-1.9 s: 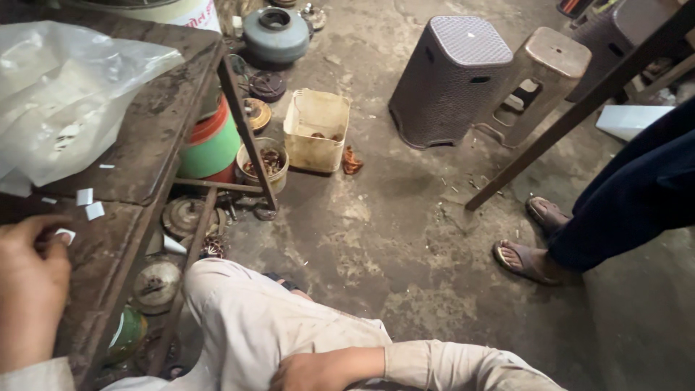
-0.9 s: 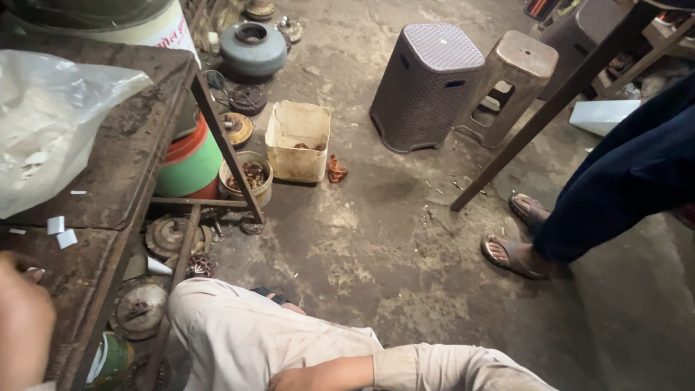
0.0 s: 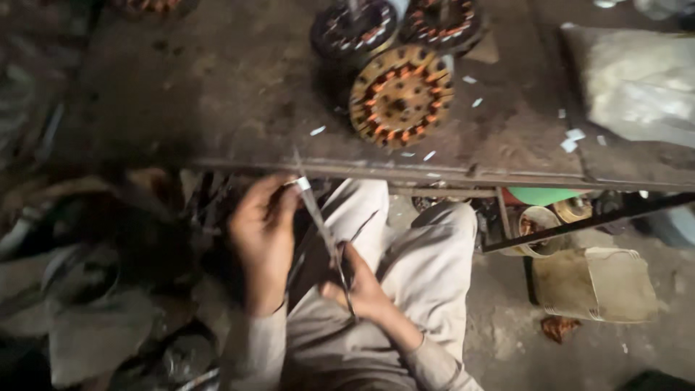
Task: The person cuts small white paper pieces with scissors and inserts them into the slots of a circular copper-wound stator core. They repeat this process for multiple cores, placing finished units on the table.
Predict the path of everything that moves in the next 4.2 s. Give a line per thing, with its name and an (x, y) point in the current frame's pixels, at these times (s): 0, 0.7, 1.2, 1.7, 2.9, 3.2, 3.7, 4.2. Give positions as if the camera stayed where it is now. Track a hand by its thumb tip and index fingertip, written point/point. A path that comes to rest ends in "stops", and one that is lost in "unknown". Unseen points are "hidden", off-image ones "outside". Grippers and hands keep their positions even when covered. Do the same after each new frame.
large metal scissors: (331, 248) (330, 230) (336, 236) (331, 229) (370, 323) stops
copper-wound stator core with shaft: (401, 98) (401, 98) (401, 98) (401, 98) (401, 98) (401, 98) (417, 127) (410, 131)
small white paper piece: (300, 184) (314, 187) (317, 188) (310, 178) (361, 184) (393, 164) (449, 129) (443, 132)
left hand: (292, 190)/(288, 178) (306, 192)/(302, 184) (312, 191)/(309, 187) (309, 181)/(305, 174) (347, 176)/(359, 168) (387, 145)/(386, 138) (415, 128)/(412, 96) (414, 134)/(420, 104)
right hand: (323, 290)/(343, 242) (308, 265)/(329, 240) (333, 258)/(341, 250) (328, 253)/(338, 248) (372, 215)/(369, 193) (409, 178)/(403, 163) (454, 136)/(469, 128) (457, 145)/(465, 137)

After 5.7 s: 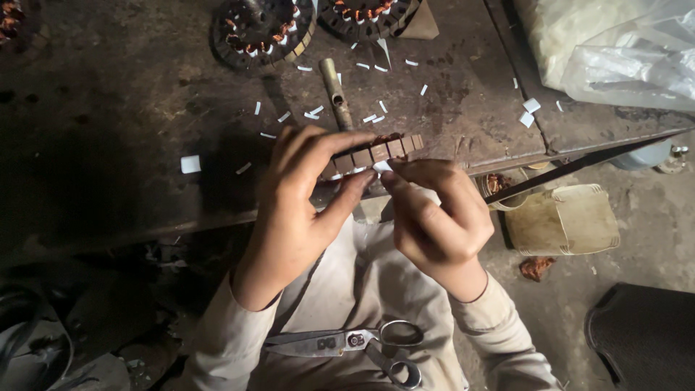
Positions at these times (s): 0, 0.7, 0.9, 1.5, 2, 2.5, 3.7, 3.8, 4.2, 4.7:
copper-wound stator core with shaft: (364, 157) (372, 157) (352, 159) (369, 210) (338, 151) (331, 126) (334, 140) (334, 140) (335, 136) (347, 169)
small white paper piece: (381, 166) (387, 165) (365, 167) hidden hidden hidden hidden hidden hidden hidden
small white paper piece: (190, 164) (190, 164) (190, 164) (190, 164) (190, 164) (192, 167) (298, 206) (315, 211) (388, 165) (393, 170)
left hand: (366, 173)/(365, 136) (365, 199)/(372, 140) (373, 181)/(350, 132) (388, 239)/(374, 198) (345, 174)/(323, 135) (199, 172)/(183, 154) (282, 205)/(289, 186) (307, 211)/(317, 195) (348, 114)/(317, 63) (361, 190)/(345, 150)
right hand: (402, 187)/(395, 173) (390, 194)/(388, 170) (388, 191)/(409, 154) (387, 244)/(400, 190) (348, 170)/(382, 111) (336, 106)/(357, 56) (324, 233)/(323, 220) (332, 227)/(328, 223) (391, 173)/(399, 164) (399, 178)/(414, 173)

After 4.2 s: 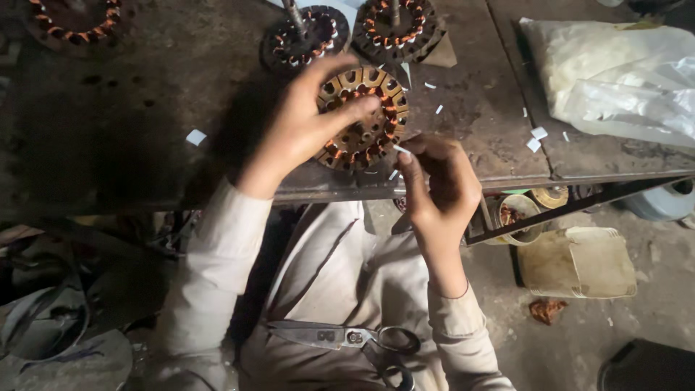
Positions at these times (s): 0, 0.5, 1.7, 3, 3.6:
copper-wound stator core with shaft: (358, 117) (365, 144) (364, 150) (360, 180) (359, 194)
small white paper piece: (402, 150) (406, 156) (389, 163) hidden hidden
left hand: (372, 98)/(351, 54) (376, 163)/(366, 126) (371, 170)/(372, 135) (374, 195)/(354, 157) (378, 217)/(362, 180)
right hand: (403, 156)/(412, 147) (411, 161)/(424, 158) (396, 168)/(412, 177) (369, 207)/(390, 143) (368, 213)/(393, 173)

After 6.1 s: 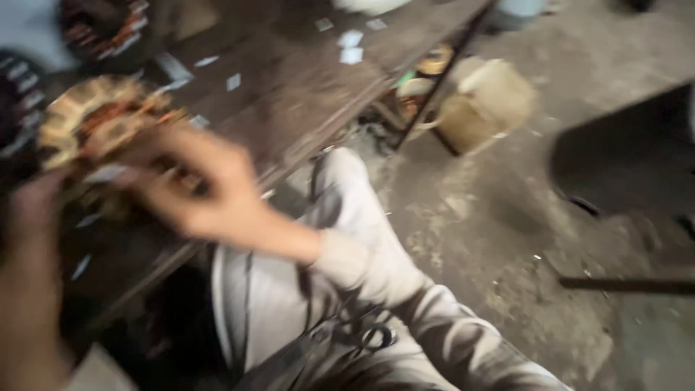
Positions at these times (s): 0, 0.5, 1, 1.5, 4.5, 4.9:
copper-wound stator core with shaft: hidden (104, 166) (80, 216) (69, 254) (98, 274) (80, 296)
small white paper piece: (106, 173) (207, 128) (177, 165) (153, 215) hidden (203, 248)
right hand: (125, 188)/(127, 167) (202, 142)/(210, 129) (168, 186)/(170, 172) (152, 243)/(124, 241) (170, 292)/(165, 286) (186, 271)/(167, 276)

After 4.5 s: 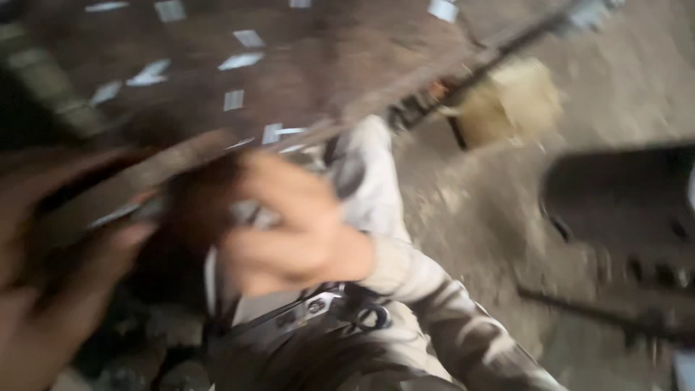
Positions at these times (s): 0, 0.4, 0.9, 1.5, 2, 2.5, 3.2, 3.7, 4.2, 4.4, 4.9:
copper-wound stator core with shaft: (125, 190) (33, 241) (39, 233) (60, 221) (108, 233) (141, 238) (56, 176) (125, 120) (231, 80) (233, 83) (213, 78)
small white paper piece: hidden (187, 205) (177, 196) (168, 185) hidden hidden hidden hidden hidden hidden hidden
left hand: (161, 223)/(129, 156) (153, 233)/(95, 175) (152, 227)/(94, 181) (160, 208)/(94, 146) (203, 230)/(123, 188) (235, 252)/(170, 214) (149, 174)/(83, 138) (155, 105)/(80, 29) (213, 57)/(147, 2) (205, 85)/(116, 10) (159, 81)/(95, 23)
right hand: (212, 240)/(210, 231) (229, 216)/(216, 221) (225, 201)/(175, 205) (210, 218)/(153, 190) (192, 253)/(185, 133) (228, 268)/(214, 178) (184, 196)/(192, 60) (316, 253)/(320, 250) (311, 266)/(318, 259) stops

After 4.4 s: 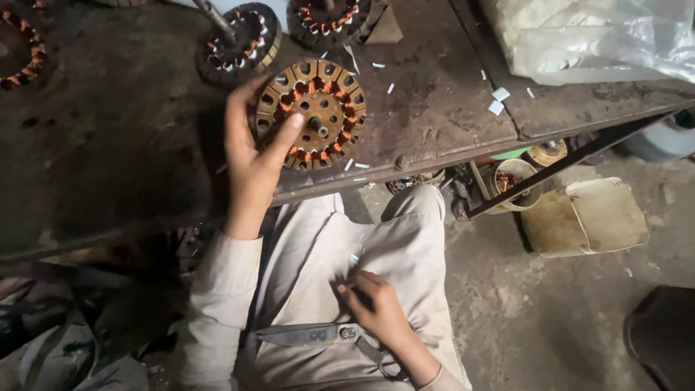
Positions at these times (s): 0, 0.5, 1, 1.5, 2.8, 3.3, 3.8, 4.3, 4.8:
copper-wound stator core with shaft: (311, 115) (306, 113) (299, 112) (298, 111) (279, 105) stops
left hand: (296, 118)/(266, 78) (275, 114)/(255, 85) (272, 111)/(248, 81) (308, 167)/(294, 121) (485, 153)/(517, 129) unknown
right hand: (342, 289)/(348, 288) (343, 290)/(348, 287) (346, 286)/(351, 286) (346, 285)/(353, 286) (348, 278)/(356, 279) (346, 280)/(348, 279) (361, 272)/(362, 275) (343, 281)/(345, 282) (343, 296)/(352, 297)

